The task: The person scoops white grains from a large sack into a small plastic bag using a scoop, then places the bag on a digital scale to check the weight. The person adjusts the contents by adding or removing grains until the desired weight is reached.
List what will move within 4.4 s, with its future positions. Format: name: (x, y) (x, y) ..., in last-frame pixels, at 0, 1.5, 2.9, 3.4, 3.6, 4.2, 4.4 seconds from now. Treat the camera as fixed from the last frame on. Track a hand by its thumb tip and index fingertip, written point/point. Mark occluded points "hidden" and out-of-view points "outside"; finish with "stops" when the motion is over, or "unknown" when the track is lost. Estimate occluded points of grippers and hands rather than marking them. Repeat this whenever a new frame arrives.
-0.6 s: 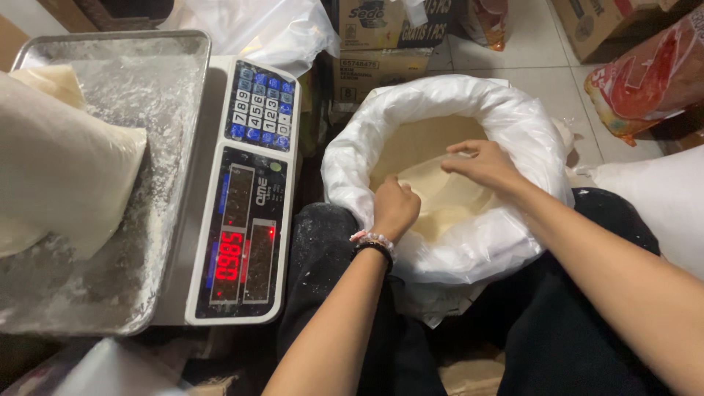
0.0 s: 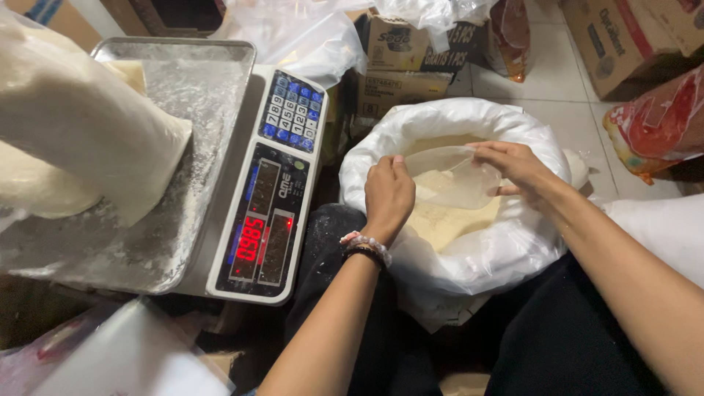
translucent plastic scoop: (451, 178) (347, 135) outside outside outside outside outside
open plastic bag of grains: (88, 121) (88, 121) (74, 108) (94, 102) (102, 100) (116, 105) (113, 108)
left hand: (399, 157)/(398, 161) (238, 113)/(257, 110) outside outside outside outside outside
right hand: (476, 151)/(468, 152) (374, 89)/(371, 100) outside outside outside outside outside

